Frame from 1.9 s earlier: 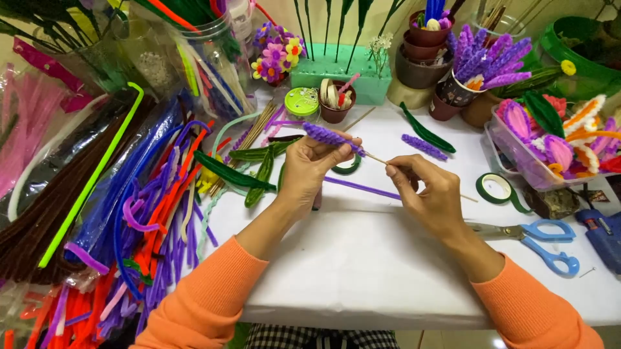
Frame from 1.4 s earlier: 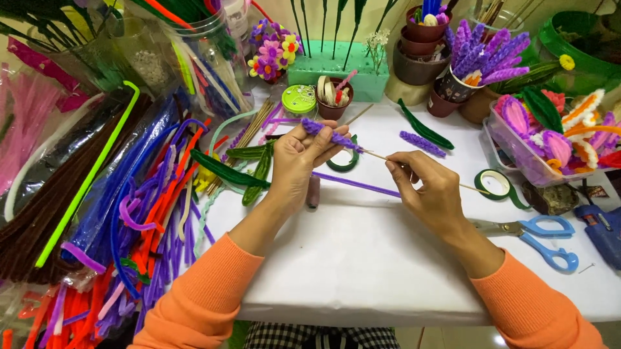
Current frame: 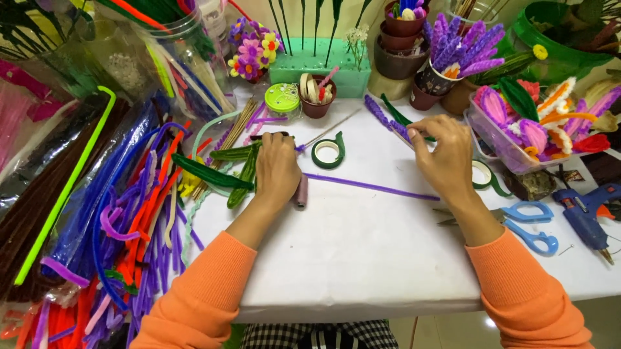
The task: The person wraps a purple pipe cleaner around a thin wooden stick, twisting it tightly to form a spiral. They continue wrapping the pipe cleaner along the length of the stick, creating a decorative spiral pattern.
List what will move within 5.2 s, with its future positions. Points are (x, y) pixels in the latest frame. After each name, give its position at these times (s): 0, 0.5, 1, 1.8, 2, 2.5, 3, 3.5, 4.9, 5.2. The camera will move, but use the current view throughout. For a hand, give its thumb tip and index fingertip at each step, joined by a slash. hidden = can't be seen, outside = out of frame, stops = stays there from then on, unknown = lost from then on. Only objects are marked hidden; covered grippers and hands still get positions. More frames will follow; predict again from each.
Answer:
thin wooden stick: (325, 132) (375, 105) (408, 123) (426, 144) (432, 147) (440, 132) (460, 135) (465, 122) (447, 117) (455, 115)
short coiled purple pipe cleaner: (300, 148) (338, 143) (354, 164) (356, 175) (356, 171) (364, 165) (373, 166) (367, 167) (289, 168) (289, 168)
long purple pipe cleaner: (365, 186) (365, 186) (365, 186) (365, 186) (365, 186) (365, 186) (365, 186) (365, 186) (359, 183) (360, 148)
left hand: (291, 154)/(291, 152) (333, 148)/(338, 150) (346, 171)/(354, 170) (354, 181)/(357, 184) (353, 176)/(352, 180) (353, 173)/(354, 185) (357, 172)/(352, 187) (358, 170)/(355, 186) (344, 181)/(346, 181) (326, 148)/(335, 152)
right hand: (410, 130)/(409, 131) (374, 151)/(372, 139) (381, 143)/(374, 141) (363, 174)/(362, 168) (363, 172)/(362, 167) (361, 169)/(360, 158) (354, 173)/(355, 168) (381, 158)/(378, 153) (431, 124)/(424, 105) (439, 119)/(430, 101)

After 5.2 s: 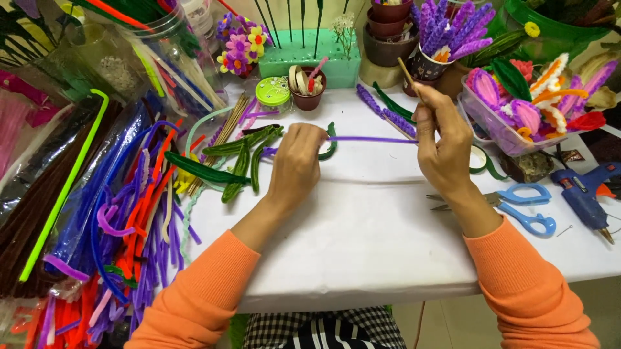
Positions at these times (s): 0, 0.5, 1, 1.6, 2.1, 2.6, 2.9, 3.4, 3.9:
thin wooden stick: (419, 97) (453, 128) (465, 145) (426, 170) (409, 184) (402, 173) (409, 169) (426, 171) (426, 170)
long purple pipe cleaner: (349, 139) (277, 65) (386, 175) (391, 227) (379, 244) (367, 241) (360, 242) (303, 142) (267, 178)
left hand: (315, 140)/(325, 143) (277, 108)/(278, 105) (384, 184)/(385, 183) (379, 181)/(376, 166) (356, 159)/(356, 157) (342, 154)/(349, 155) (343, 158)/(348, 156) (350, 169)/(352, 165) (350, 175)/(350, 180)
right hand: (423, 105)/(413, 87) (463, 91)/(447, 77) (490, 93)/(472, 78) (389, 139)/(370, 138) (359, 165)/(346, 172) (356, 167)/(344, 160) (354, 166)/(344, 164) (351, 169)/(348, 168) (352, 173)/(348, 173)

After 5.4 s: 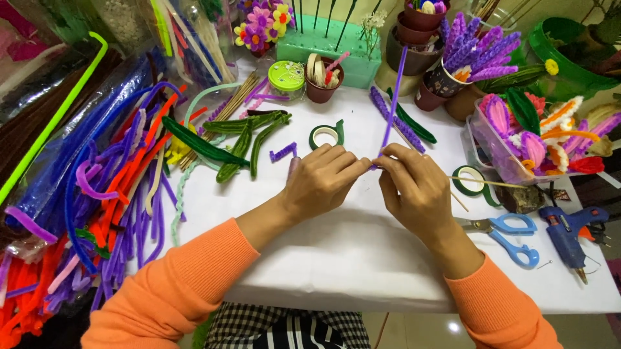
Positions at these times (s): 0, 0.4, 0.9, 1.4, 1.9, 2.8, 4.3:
thin wooden stick: (451, 177) (439, 99) (451, 119) (426, 107) (443, 166) (435, 180) (451, 147)
long purple pipe cleaner: (393, 109) (380, 119) (398, 124) (439, 184) (458, 166) (447, 170) (459, 149)
left hand: (364, 163)/(372, 163) (348, 141)/(354, 139) (365, 164)/(370, 160) (354, 158)/(354, 161) (349, 159)/(361, 159) (349, 167)/(355, 171) (367, 162)/(370, 167)
right hand: (390, 159)/(376, 158) (387, 169)/(385, 165) (370, 157)/(366, 149) (372, 152)/(369, 151) (372, 155)/(371, 157) (371, 163)/(366, 166) (377, 156)/(375, 158)

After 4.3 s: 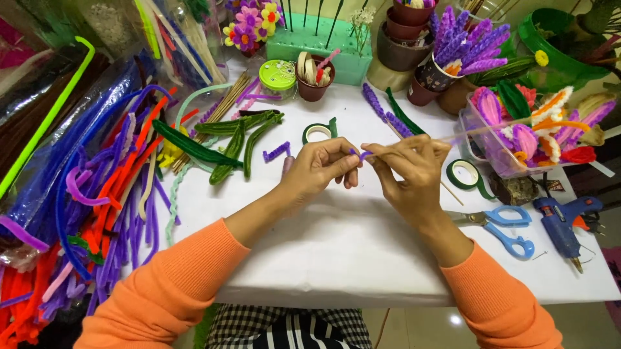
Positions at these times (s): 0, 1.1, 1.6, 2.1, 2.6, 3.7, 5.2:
thin wooden stick: (441, 141) (425, 148) (413, 167) (402, 185) (412, 176) (449, 121) (431, 168)
long purple pipe cleaner: (449, 142) (427, 184) (424, 184) (429, 187) (433, 182) (432, 126) (434, 184)
left hand: (359, 159)/(362, 164) (348, 159)/(350, 166) (342, 160)/(348, 163) (337, 163)/(357, 158) (343, 166)/(355, 165) (355, 153)/(359, 157) (349, 162)/(348, 171)
right hand: (369, 153)/(367, 155) (357, 163)/(359, 167) (357, 162)/(355, 168) (359, 163)/(362, 169) (362, 163)/(364, 162) (366, 153)/(368, 125) (361, 158)/(362, 161)

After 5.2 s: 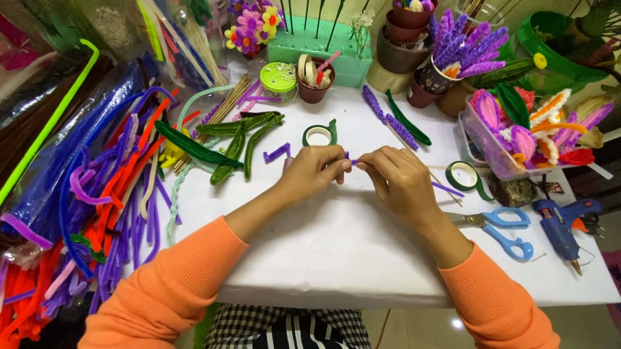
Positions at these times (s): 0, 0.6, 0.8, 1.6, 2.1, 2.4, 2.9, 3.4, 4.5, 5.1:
thin wooden stick: (429, 169) (424, 202) (418, 204) (415, 185) (402, 177) (403, 177) (421, 153) (390, 146) (417, 152) (423, 157)
long purple pipe cleaner: (432, 184) (424, 197) (426, 203) (422, 193) (428, 190) (429, 190) (447, 185) (403, 170) (418, 160) (437, 161)
left hand: (347, 162)/(347, 171) (347, 168)/(351, 169) (344, 165)/(350, 169) (341, 129)/(349, 114) outside outside (328, 30)/(334, 36) (332, 117)/(334, 119) (349, 141)/(353, 140) (348, 152)/(356, 154)
right hand: (360, 159)/(360, 162) (357, 164)/(354, 169) (356, 165)/(354, 171) (355, 160)/(355, 164) (363, 161)/(360, 164) (363, 162)/(362, 164) (391, 115)/(390, 119) (347, 119)/(346, 126) (361, 146)/(360, 139) (356, 146)/(357, 146)

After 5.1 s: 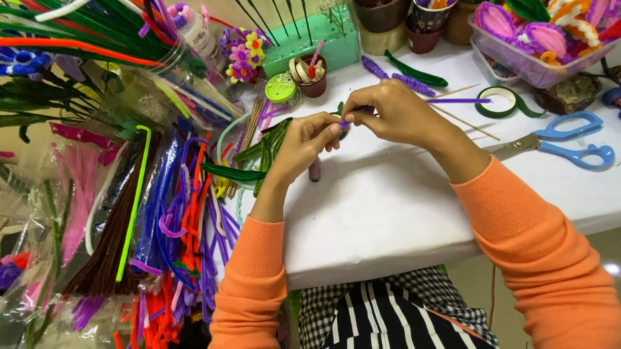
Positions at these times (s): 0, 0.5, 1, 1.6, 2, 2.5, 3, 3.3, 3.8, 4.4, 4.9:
thin wooden stick: (412, 103) (362, 47) (373, 55) (376, 51) (400, 83) (404, 87) (406, 72) (361, 38) (368, 41) (410, 86) (405, 115)
long purple pipe cleaner: (427, 101) (346, 40) (388, 50) (355, 62) (436, 56) (329, 48) (349, 66) (332, 52) (413, 108) (422, 84) (405, 102)
left hand: (339, 128)/(348, 126) (323, 110)/(333, 115) (329, 112)/(340, 111) (326, 111)/(335, 113) (333, 116)/(341, 111) (337, 120)/(346, 113) (335, 114)/(344, 113) (322, 106)/(331, 107) (321, 104)/(330, 106) (331, 119)/(337, 111) (337, 122)/(346, 117)
right hand: (344, 120)/(346, 119) (345, 87)/(336, 64) (336, 101)/(329, 95) (350, 95)/(343, 102) (344, 107)/(348, 107) (345, 103)/(343, 83) (343, 107)/(343, 107) (356, 87)/(350, 75) (342, 98)/(339, 95) (349, 99)/(352, 104) (351, 112)/(352, 113)

